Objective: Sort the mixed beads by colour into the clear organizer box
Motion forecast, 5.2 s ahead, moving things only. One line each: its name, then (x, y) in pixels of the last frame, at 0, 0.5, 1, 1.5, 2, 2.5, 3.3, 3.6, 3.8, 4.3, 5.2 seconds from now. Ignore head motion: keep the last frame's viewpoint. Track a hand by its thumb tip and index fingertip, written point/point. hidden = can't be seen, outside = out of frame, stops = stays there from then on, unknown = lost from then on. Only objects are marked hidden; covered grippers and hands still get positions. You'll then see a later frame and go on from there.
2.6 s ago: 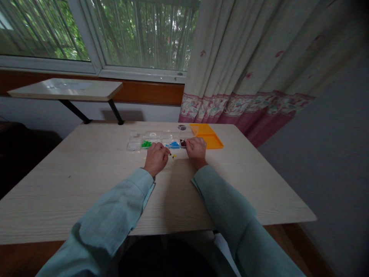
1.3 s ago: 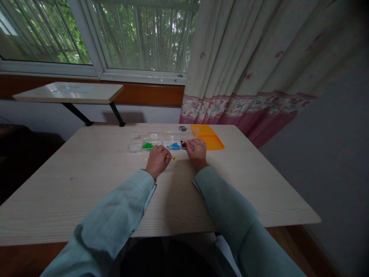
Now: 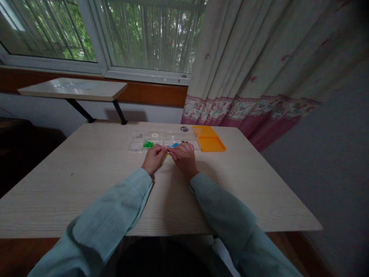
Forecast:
dark brown bead: (168, 149) (190, 143) hidden hidden hidden hidden hidden hidden hidden hidden hidden
dark brown bead: (175, 158) (175, 158) (175, 158) (175, 158) (173, 158) (173, 156) (169, 148) (187, 143) (187, 143) hidden hidden
left hand: (167, 147)/(167, 154) (163, 146)/(165, 148) (165, 150)/(166, 150) (172, 158)/(176, 157) (173, 160)/(173, 158) (171, 155)/(170, 155) (167, 148)/(168, 152) (163, 146)/(165, 148) (163, 147)/(165, 149) (170, 153)/(169, 151) (171, 152)/(169, 152)
right hand: (169, 152)/(168, 151) (191, 142)/(191, 142) (190, 142)/(189, 143) (188, 142)/(187, 143) (188, 142)/(187, 143) (183, 144)/(182, 145) (171, 151)/(169, 149) (188, 142)/(187, 142) (189, 143)/(188, 144) (189, 142)/(187, 143) (181, 145)/(180, 145)

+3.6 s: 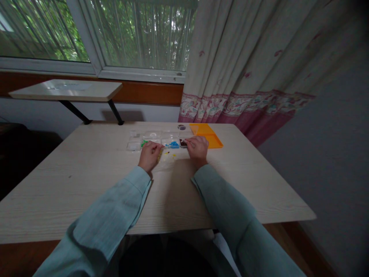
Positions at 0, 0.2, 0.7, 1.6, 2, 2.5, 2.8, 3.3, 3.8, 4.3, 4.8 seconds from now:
dark brown bead: (168, 152) (168, 152) (168, 152) (169, 150) (168, 145) (168, 147) (189, 140) hidden hidden hidden hidden
left hand: (161, 145)/(163, 147) (161, 146)/(163, 147) (168, 151)/(168, 150) (169, 150)/(167, 151) (166, 146)/(165, 148) (166, 146)/(167, 149) (159, 143)/(162, 144) (152, 145)/(154, 144) (143, 154)/(146, 154) (156, 154)/(159, 153) (154, 152)/(158, 149)
right hand: (186, 140)/(185, 140) (187, 141)/(186, 142) (187, 140)/(185, 141) (179, 143)/(178, 143) (169, 150)/(167, 146) (171, 148)/(170, 147) (190, 139)/(189, 138) (189, 140)/(186, 138) (172, 152)/(168, 153) (172, 154)/(163, 151) (172, 155)/(163, 153)

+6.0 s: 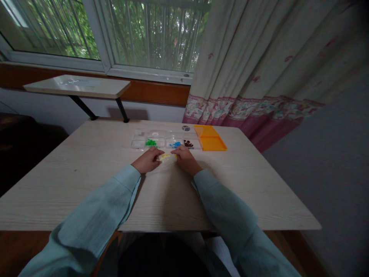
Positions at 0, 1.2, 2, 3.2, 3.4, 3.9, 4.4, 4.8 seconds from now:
left hand: (160, 162)/(165, 154) (165, 160)/(168, 152) (170, 162)/(169, 151) (165, 160)/(167, 153) (165, 160)/(167, 154) (166, 160)/(168, 154) (168, 156)/(170, 150) (167, 154)/(169, 151)
right hand: (178, 155)/(171, 152) (174, 160)/(170, 155) (175, 157)/(172, 157) (174, 154)/(173, 155) (175, 157)/(172, 156) (177, 154)/(175, 156) (170, 151)/(168, 153) (169, 152)/(168, 155)

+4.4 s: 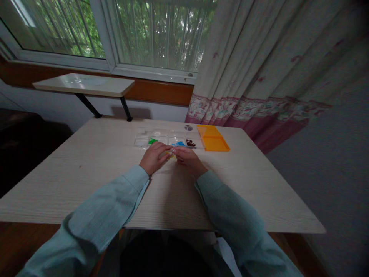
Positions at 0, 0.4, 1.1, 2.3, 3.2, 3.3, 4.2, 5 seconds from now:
left hand: (170, 154)/(172, 149) (169, 153)/(172, 150) (140, 138)/(139, 139) (142, 141)/(141, 142) (169, 153)/(170, 149) (169, 153)/(170, 149) (152, 139)/(150, 141) (144, 137)/(142, 138)
right hand: (173, 150)/(171, 152) (172, 151)/(171, 154) (179, 150)/(176, 151) (176, 155)/(175, 156) (171, 151)/(170, 154) (171, 150)/(170, 154) (178, 156)/(177, 157) (177, 156)/(177, 157)

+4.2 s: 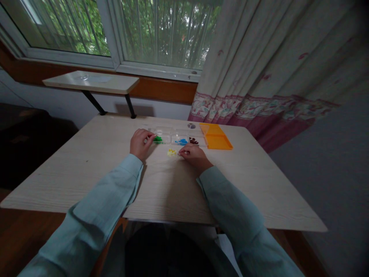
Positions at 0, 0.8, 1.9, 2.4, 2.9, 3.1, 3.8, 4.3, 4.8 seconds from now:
left hand: (156, 136)/(154, 138) (148, 134)/(146, 136) (158, 140)/(160, 137) (173, 150)/(173, 146) (171, 149)/(173, 147) (167, 145)/(169, 144) (150, 134)/(151, 135) (150, 134)/(150, 134) (147, 135)/(147, 135)
right hand: (181, 154)/(180, 154) (180, 153)/(180, 155) (178, 148)/(178, 149) (173, 147)/(172, 150) (173, 146)/(171, 150) (176, 144)/(174, 147) (176, 153)/(176, 153) (177, 151)/(177, 152) (177, 150)/(176, 151)

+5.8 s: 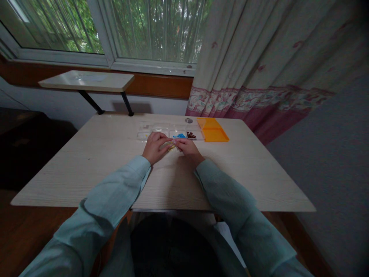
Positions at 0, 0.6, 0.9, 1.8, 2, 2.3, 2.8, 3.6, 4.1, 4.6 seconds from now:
left hand: (171, 145)/(173, 140) (168, 143)/(171, 141) (155, 134)/(155, 135) (143, 132)/(144, 131) (143, 130)/(144, 129) (164, 141)/(167, 137) (172, 146)/(173, 141) (169, 145)/(170, 143) (151, 131)/(151, 135) (146, 129)/(147, 134)

